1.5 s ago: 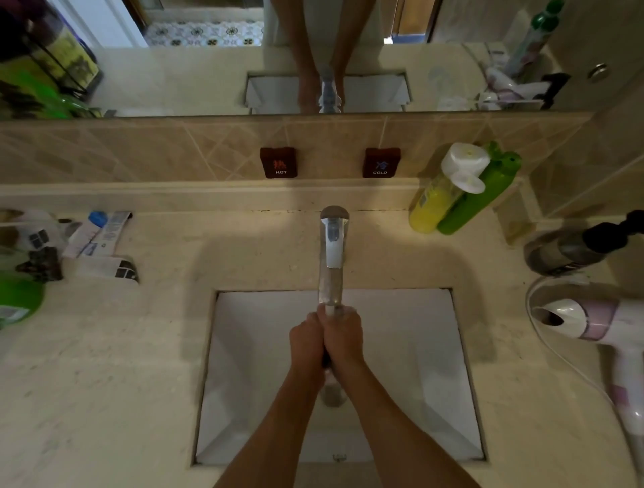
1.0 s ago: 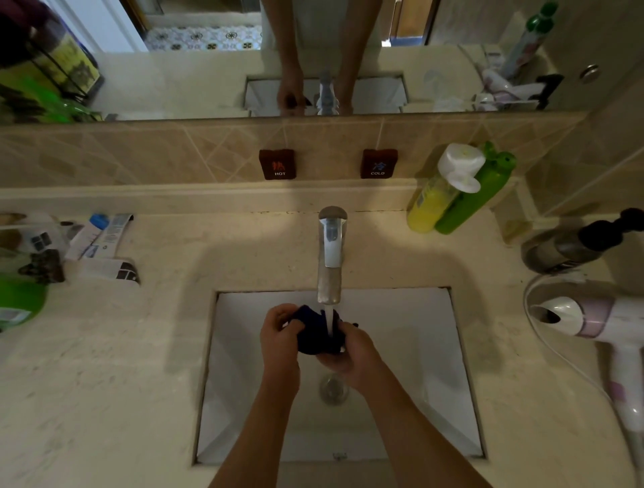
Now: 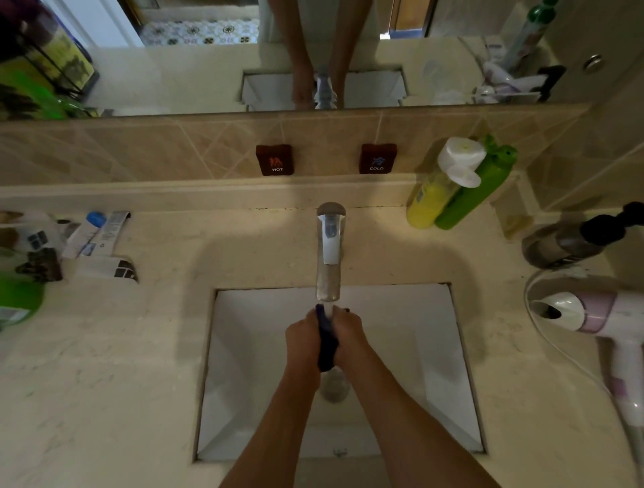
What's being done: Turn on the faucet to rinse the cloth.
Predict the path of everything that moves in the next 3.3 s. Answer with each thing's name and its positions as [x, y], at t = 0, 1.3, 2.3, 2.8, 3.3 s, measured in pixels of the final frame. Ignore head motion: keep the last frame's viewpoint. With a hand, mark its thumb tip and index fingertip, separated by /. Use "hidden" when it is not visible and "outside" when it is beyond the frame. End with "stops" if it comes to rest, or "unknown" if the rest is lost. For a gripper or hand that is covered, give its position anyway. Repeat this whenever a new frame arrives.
blue cloth: [326, 340] [327, 337] [326, 358] [329, 350] [327, 326]
left hand: [317, 310]/[324, 319] [315, 333]/[319, 321] [334, 322]/[337, 331] [325, 327]/[329, 329] [289, 320]/[303, 315]
right hand: [318, 305]/[315, 315] [364, 307]/[349, 314] [332, 319]/[329, 330] [337, 319]/[334, 324] [361, 310]/[342, 307]

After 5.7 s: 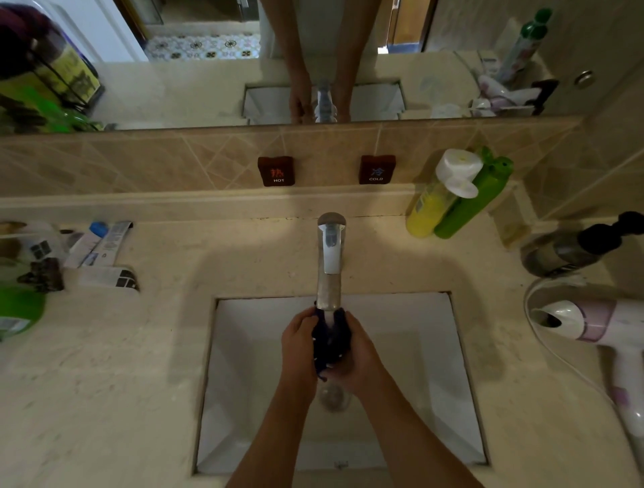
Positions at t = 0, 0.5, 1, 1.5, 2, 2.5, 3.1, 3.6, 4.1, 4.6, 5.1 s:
blue cloth: [330, 341] [327, 333] [323, 356] [332, 359] [332, 338] [317, 348] [334, 371] [325, 357] [339, 366] [351, 373] [350, 366]
left hand: [317, 317]/[324, 310] [310, 301]/[319, 307] [315, 323]/[328, 333] [338, 320]/[344, 323] [325, 316]/[335, 318] [296, 314]/[329, 329] [356, 404]/[329, 317] [346, 397]/[351, 374] [344, 381]/[345, 358] [333, 376]/[333, 360] [337, 362]/[337, 358]
right hand: [336, 315]/[317, 324] [327, 331]/[327, 309] [314, 313]/[311, 319] [341, 301]/[314, 324] [324, 255]/[333, 289] [357, 319]/[348, 331] [327, 337]/[330, 337] [307, 346]/[307, 345] [324, 325]/[325, 348] [328, 358]/[335, 361] [348, 340]/[348, 358]

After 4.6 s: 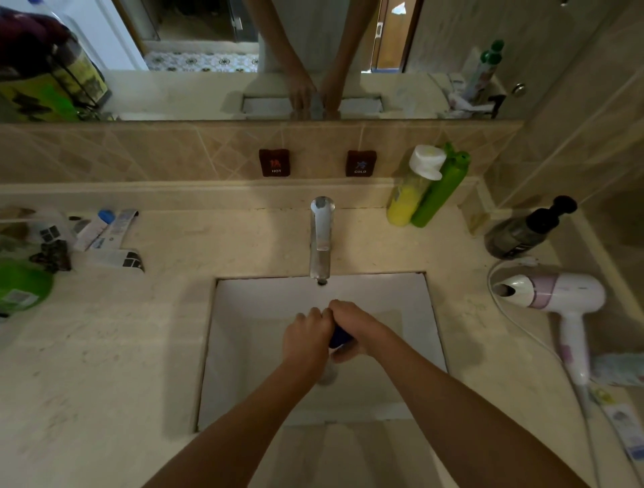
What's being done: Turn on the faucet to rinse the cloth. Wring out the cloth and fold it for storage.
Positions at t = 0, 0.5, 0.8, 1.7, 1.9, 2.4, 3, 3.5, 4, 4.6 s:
blue cloth: [339, 336] [338, 328] [338, 325] [337, 310] [333, 313] [309, 327] [80, 355] [26, 370] [71, 355] outside
left hand: [323, 339]/[323, 326] [327, 325]/[327, 323] [334, 357]/[336, 352] [359, 336]/[356, 324] [343, 340]/[327, 300] [283, 324]/[294, 313] [63, 343]/[72, 329] [8, 347]/[14, 343] outside/[25, 334] outside
right hand: [319, 322]/[325, 325] [337, 306]/[337, 320] [332, 305]/[345, 325] [331, 271]/[346, 294] [329, 310]/[330, 300] [355, 287]/[342, 294] [93, 279]/[62, 298] outside [61, 243]/[10, 285] [130, 263]/[106, 279]

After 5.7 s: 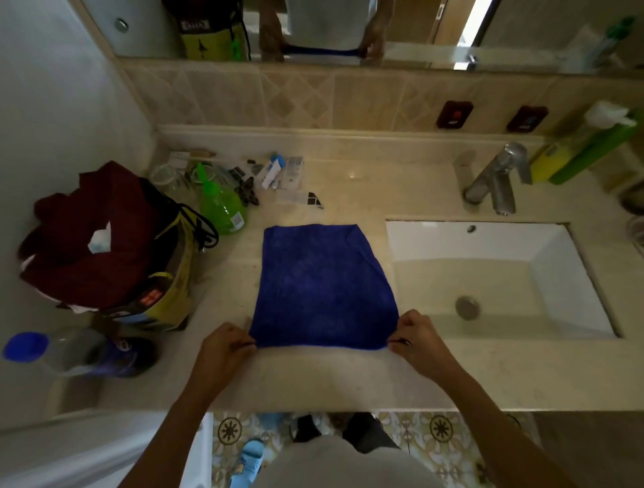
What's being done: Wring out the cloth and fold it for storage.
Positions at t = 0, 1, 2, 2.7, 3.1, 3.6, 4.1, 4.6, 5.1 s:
blue cloth: [322, 289] [318, 306] [324, 317] [324, 331] [334, 329] [350, 333] [372, 326] [324, 322] [315, 325]
left hand: [251, 349]/[257, 344] [263, 248]/[259, 249] [247, 307]/[253, 304] [248, 370]/[250, 365] [319, 309]/[320, 317] [382, 300]/[387, 294] [405, 285]/[412, 280] [311, 285]/[318, 282] [271, 299]/[280, 300]
right hand: [392, 348]/[388, 343] [347, 256]/[354, 248] [400, 288]/[397, 286] [405, 352]/[405, 354] [401, 354]/[407, 360] [401, 363]/[402, 366] [432, 357]/[440, 352] [337, 353]/[339, 351] [283, 361]/[287, 356]

